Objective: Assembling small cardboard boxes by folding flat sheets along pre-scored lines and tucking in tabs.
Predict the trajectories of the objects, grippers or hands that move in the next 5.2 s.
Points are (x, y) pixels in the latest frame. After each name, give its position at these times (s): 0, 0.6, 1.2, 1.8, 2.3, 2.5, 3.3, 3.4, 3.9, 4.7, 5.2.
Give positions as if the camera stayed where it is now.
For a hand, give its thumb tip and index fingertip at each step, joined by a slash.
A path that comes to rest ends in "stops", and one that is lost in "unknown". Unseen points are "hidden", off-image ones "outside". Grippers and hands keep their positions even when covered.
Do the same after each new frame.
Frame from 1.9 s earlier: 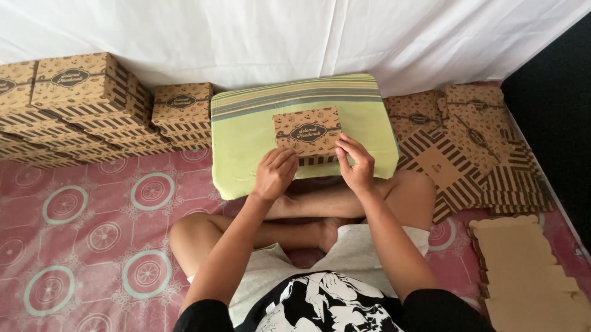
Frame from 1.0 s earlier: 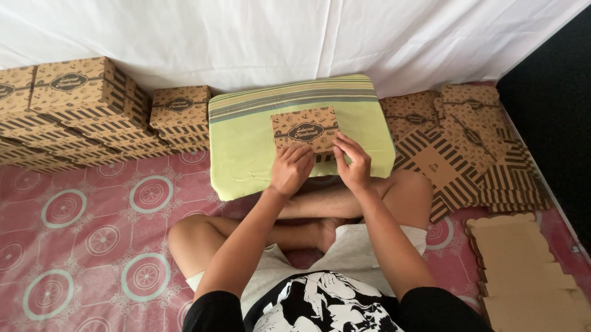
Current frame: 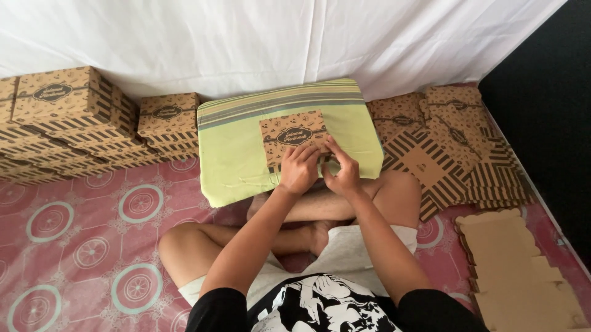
folded printed cardboard box: (295, 138) (292, 140) (293, 142) (296, 149) (297, 149) (297, 150) (296, 151) (296, 151) (297, 150) (295, 152) (292, 153)
left hand: (316, 156)/(321, 150) (325, 154)/(328, 150) (272, 155)/(255, 148) (256, 141)/(244, 124) (261, 139)/(253, 124) (265, 138)/(257, 125) (278, 132)/(269, 112) (280, 131)/(273, 113) (289, 126)/(283, 108) (313, 119)/(306, 95) (258, 131)/(232, 130)
right hand: (321, 163)/(324, 142) (324, 167)/(328, 138) (328, 164)/(333, 140) (329, 152)/(333, 141) (329, 153)/(333, 143) (328, 153)/(333, 143) (327, 154)/(332, 143) (326, 154)/(332, 143) (325, 153)/(331, 142) (321, 155)/(330, 143) (323, 145)/(334, 128)

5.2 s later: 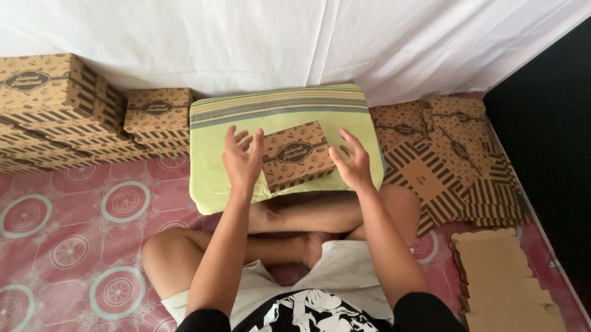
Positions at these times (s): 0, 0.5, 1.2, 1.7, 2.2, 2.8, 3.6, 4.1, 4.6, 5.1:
folded printed cardboard box: (295, 155) (288, 157) (290, 154) (290, 154) (291, 155) (291, 151) (291, 147) (257, 151) (143, 95) (133, 86)
left hand: (261, 130)/(234, 127) (259, 149)/(249, 146) (260, 143)/(248, 136) (260, 145)/(250, 142) (263, 159)/(262, 151) (287, 180)/(286, 162) (273, 168)/(258, 152) (257, 171)/(245, 172) (142, 105)/(147, 131) (160, 96)/(128, 94)
right hand: (328, 149)/(341, 130) (306, 157)/(315, 138) (304, 158)/(320, 133) (308, 152)/(327, 129) (308, 162)/(316, 141) (303, 179)/(306, 151) (310, 165)/(320, 145) (285, 177)/(295, 154) (316, 208)/(324, 186) (317, 210)/(325, 191)

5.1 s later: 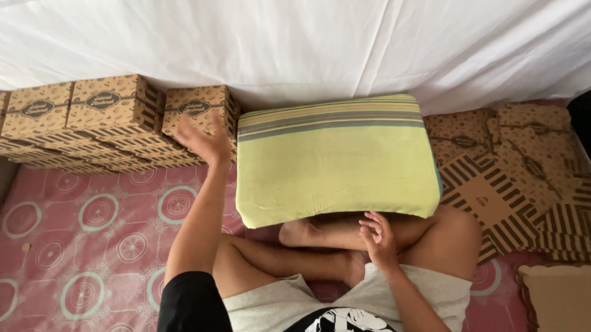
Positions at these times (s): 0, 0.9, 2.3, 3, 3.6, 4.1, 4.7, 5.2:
flat die-cut cardboard box sheet: (504, 187) (504, 187) (512, 176) outside (363, 178) (343, 175) (346, 191) (347, 192)
left hand: (213, 111)/(185, 110) (241, 179)/(224, 161) (209, 260)/(222, 252) (253, 231)/(240, 219) (302, 246)/(294, 215) (311, 226)/(302, 218) (302, 146)/(282, 135) (299, 127)/(296, 114)
right hand: (361, 229)/(371, 209) (373, 224)/(377, 210) (521, 219)/(517, 211) (547, 165)/(551, 150) (373, 214)/(392, 187) (397, 217)/(414, 203) (391, 239)/(409, 228) (400, 245)/(403, 235)

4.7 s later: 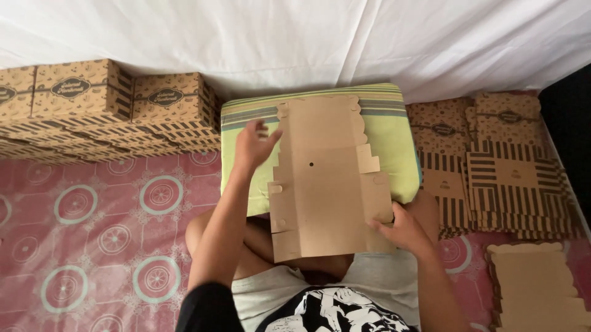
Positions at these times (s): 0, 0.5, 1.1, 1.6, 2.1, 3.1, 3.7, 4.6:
flat die-cut cardboard box sheet: (325, 178) (328, 178) (327, 179) (328, 178) (328, 175) outside outside outside
left hand: (282, 134)/(262, 123) (280, 116)/(277, 103) (285, 123)/(277, 105) (278, 112)/(278, 83) (280, 109)/(265, 91) (271, 217)/(267, 204) (273, 218)/(269, 204) (271, 225)/(267, 212)
right hand: (367, 223)/(384, 212) (376, 229)/(379, 220) (378, 219)/(380, 219) (378, 223)/(380, 223) (383, 219)/(380, 219) outside outside (469, 198)/(488, 192)

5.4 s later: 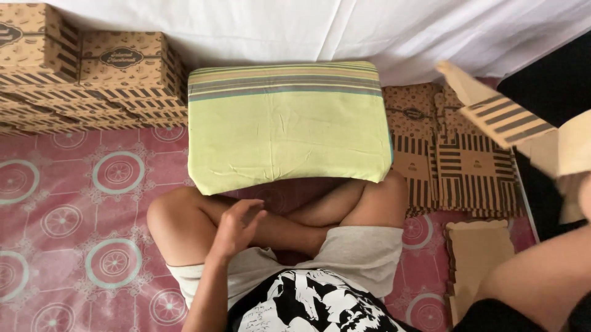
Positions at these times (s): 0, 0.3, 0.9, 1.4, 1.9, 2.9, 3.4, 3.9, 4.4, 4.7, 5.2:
flat die-cut cardboard box sheet: (448, 108) (428, 85) (316, 162) (293, 143) (279, 120) (284, 119) (287, 116) (287, 124) (282, 111) (279, 104) (277, 107)
left hand: (267, 215)/(263, 204) (300, 206)/(281, 172) (253, 141)/(250, 139) (243, 147)/(238, 132) (237, 104)/(235, 110) (237, 82)/(235, 93) (243, 68)/(239, 82) (283, 208)/(281, 169) (263, 169)/(274, 162) (271, 140)/(270, 124) (334, 159)/(324, 130)

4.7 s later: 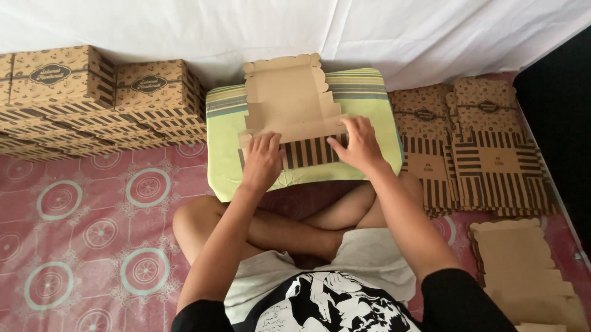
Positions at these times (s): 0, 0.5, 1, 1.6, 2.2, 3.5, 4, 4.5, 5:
left hand: (284, 150)/(282, 135) (347, 165)/(335, 138) (292, 172)/(281, 147) (351, 157)/(338, 123) (301, 169)/(294, 145) (252, 166)/(250, 151) (254, 165)/(252, 150) (253, 164)/(251, 149) (283, 158)/(269, 142)
right hand: (328, 140)/(340, 121) (342, 126)/(344, 123) (344, 125)/(346, 124) (347, 124)/(350, 126) (345, 126)/(348, 125) (312, 164)/(324, 139) (257, 177)/(263, 136) (293, 177)/(302, 142) (326, 178)/(348, 135)

